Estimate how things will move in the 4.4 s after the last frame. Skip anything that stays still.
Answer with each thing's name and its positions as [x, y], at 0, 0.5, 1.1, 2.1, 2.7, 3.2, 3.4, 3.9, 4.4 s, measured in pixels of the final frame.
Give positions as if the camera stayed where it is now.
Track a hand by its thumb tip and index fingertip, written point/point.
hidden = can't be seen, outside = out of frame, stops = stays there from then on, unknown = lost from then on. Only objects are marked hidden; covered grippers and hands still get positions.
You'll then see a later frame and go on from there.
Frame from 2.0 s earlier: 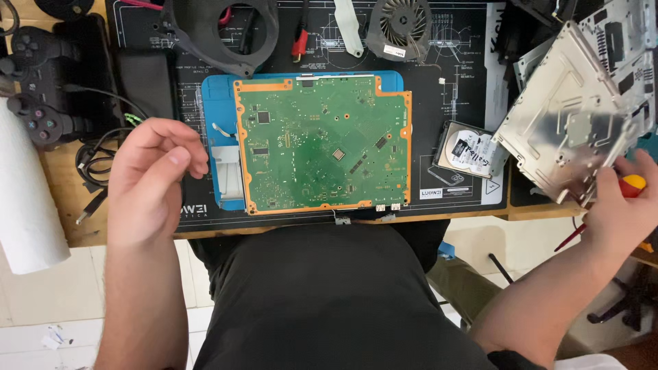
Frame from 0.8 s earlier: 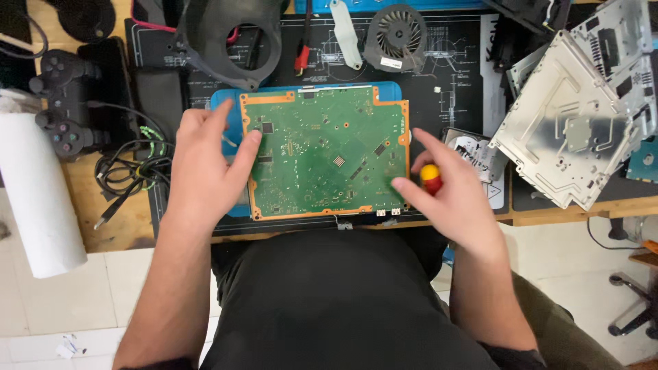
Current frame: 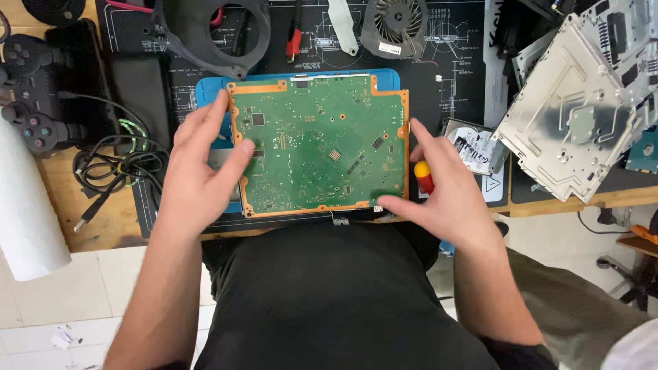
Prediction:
red and yellow screwdriver: [425, 179] [446, 188] [473, 201] [459, 186] [433, 189] [335, 146] [332, 147] [317, 150] [308, 155]
left hand: [245, 144]/[223, 94] [282, 218]/[235, 130] [280, 207]/[224, 122] [271, 190]/[226, 134] [277, 194]/[208, 135] [255, 188]/[232, 136] [266, 190]/[234, 135] stops
right hand: [380, 202]/[410, 120] [382, 208]/[388, 195] [380, 214]/[379, 203] [382, 202]/[378, 198] [326, 222]/[307, 202] [275, 213]/[257, 203] [278, 215]/[263, 206] [268, 222]/[246, 210] [263, 214]/[246, 209]

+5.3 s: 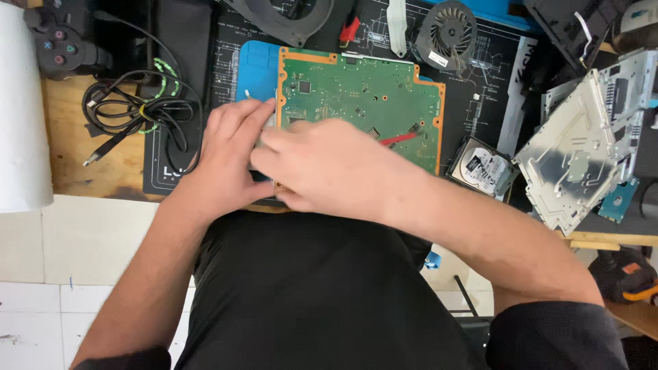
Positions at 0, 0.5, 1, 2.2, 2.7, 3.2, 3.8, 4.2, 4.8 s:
red and yellow screwdriver: [381, 143] [489, 146] [469, 140] [440, 239] [444, 254] [474, 259] [476, 257] [479, 253] [471, 249]
green motherboard with metal frame and fan: [358, 123] [362, 124] [363, 128] [370, 130] [371, 130] [373, 129] [370, 127] stops
left hand: [292, 181]/[272, 104] [304, 188]/[265, 84] [306, 128]/[280, 56] [335, 193]/[319, 125] [352, 197]/[324, 128] [360, 194]/[333, 140] [365, 193]/[340, 152] stops
right hand: [281, 177]/[285, 169] [457, 136]/[467, 101] [439, 133]/[451, 91] [411, 230]/[433, 192] [417, 252]/[433, 197] [452, 230]/[433, 201] [450, 227]/[432, 201] [453, 224]/[436, 204] [439, 216]/[433, 204]

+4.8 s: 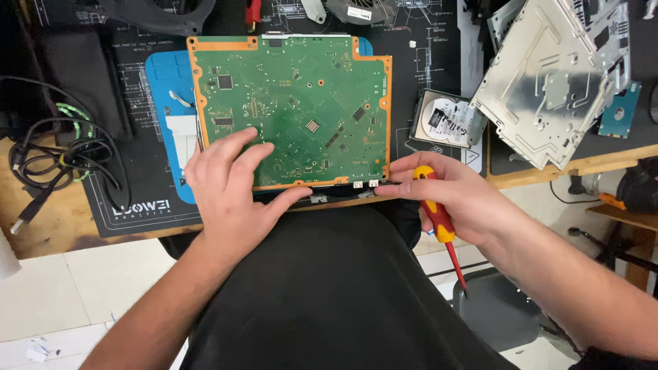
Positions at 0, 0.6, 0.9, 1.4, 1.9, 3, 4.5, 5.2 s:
red and yellow screwdriver: [439, 216] [446, 176] [449, 152] [437, 144] [440, 142] [403, 172] outside outside
green motherboard with metal frame and fan: [293, 112] [294, 111] [292, 110] [289, 106] [294, 106] [302, 105] outside outside
left hand: [312, 188]/[269, 148] [282, 190]/[202, 120] [247, 168]/[194, 101] [246, 163]/[199, 106] [248, 160]/[220, 119] [244, 158]/[215, 120] outside outside
right hand: [397, 189]/[392, 176] [350, 184]/[369, 171] [350, 177]/[359, 174] [351, 175]/[352, 171] [355, 176]/[357, 169] [377, 191]/[387, 117] outside outside

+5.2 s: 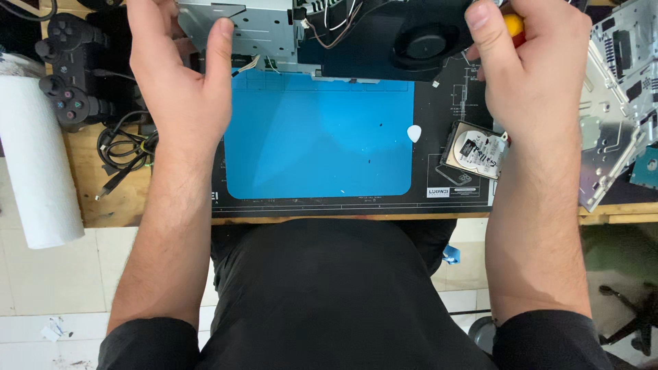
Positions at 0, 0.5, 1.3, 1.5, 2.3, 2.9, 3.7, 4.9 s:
red and yellow screwdriver: [515, 30] [516, 32] [517, 32] [518, 32] [518, 31] [518, 32] [521, 33] [517, 100]
green motherboard with metal frame and fan: [331, 29] [331, 29] [330, 30] [330, 31] [329, 33] [330, 34] [333, 36] [353, 76]
left hand: [221, 19]/outside [222, 20]/outside [223, 23]/outside [223, 22]/outside [224, 26]/outside [224, 28]/outside [228, 28]/outside [241, 99]/[203, 73]
right hand: [478, 4]/[479, 29] [481, 8]/[480, 22] [482, 8]/[478, 12] [480, 6]/[482, 18] [482, 6]/[495, 39] [485, 8]/[495, 39] [489, 7]/[497, 41] [492, 87]/[488, 41]

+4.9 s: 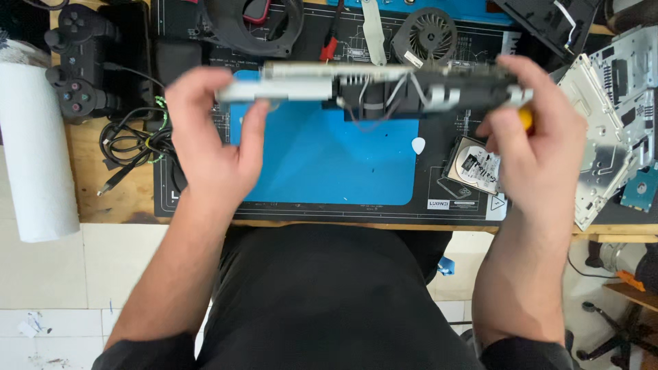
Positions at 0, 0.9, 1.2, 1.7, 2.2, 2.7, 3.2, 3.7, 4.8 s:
red and yellow screwdriver: [525, 121] [504, 178] [503, 179] [503, 180] [506, 176] [533, 71] [527, 101] [523, 124] [483, 61]
green motherboard with metal frame and fan: [370, 88] [367, 136] [367, 137] [367, 138] [366, 135] [363, 48] [355, 35] [362, 33] [343, 103]
left hand: [258, 104]/[223, 76] [262, 157]/[237, 162] [262, 159]/[238, 162] [263, 158]/[237, 163] [265, 153]/[241, 157] [253, 37]/outside [256, 6]/outside outside [258, 78]/[236, 52]
right hand: [502, 107]/[500, 63] [472, 175]/[488, 128] [469, 172]/[487, 130] [467, 175]/[488, 133] [473, 173]/[490, 128] [508, 45]/[497, 24] outside/[499, 37] outside/[505, 49] [454, 45]/[487, 79]

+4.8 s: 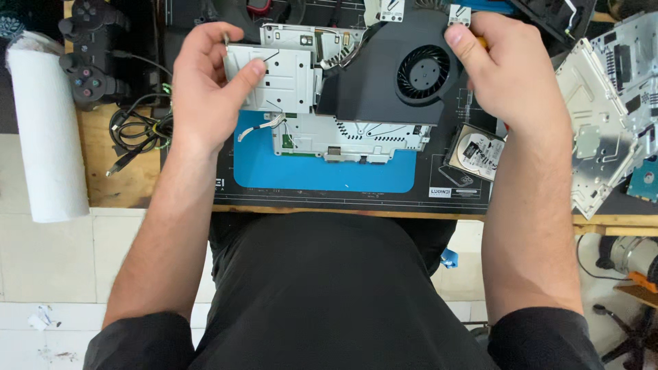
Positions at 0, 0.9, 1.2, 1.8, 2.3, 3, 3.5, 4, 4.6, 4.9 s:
red and yellow screwdriver: [482, 44] [485, 47] [485, 48] [486, 50] [493, 58] [497, 64] [505, 86] [505, 86] [504, 85] [493, 67]
green motherboard with metal frame and fan: [344, 87] [342, 92] [340, 92] [342, 93] [343, 95] [345, 97] [353, 102] [354, 103] [354, 102] [346, 92]
left hand: [262, 63]/[240, 37] [252, 135]/[247, 125] [264, 127]/[261, 132] [277, 165]/[255, 137] [282, 144]/[268, 131] [283, 143]/[268, 132] [283, 144]/[271, 136] [284, 145]/[270, 137] [283, 146]/[271, 138] [282, 142]/[269, 128]
right hand: [454, 30]/[486, 62] [454, 39]/[470, 62] [453, 40]/[476, 65] [454, 43]/[483, 67] [456, 48]/[488, 74] [462, 53]/[488, 78] [472, 75]/[493, 92] [473, 77]/[499, 99] [474, 73]/[488, 88] [464, 58]/[479, 80]

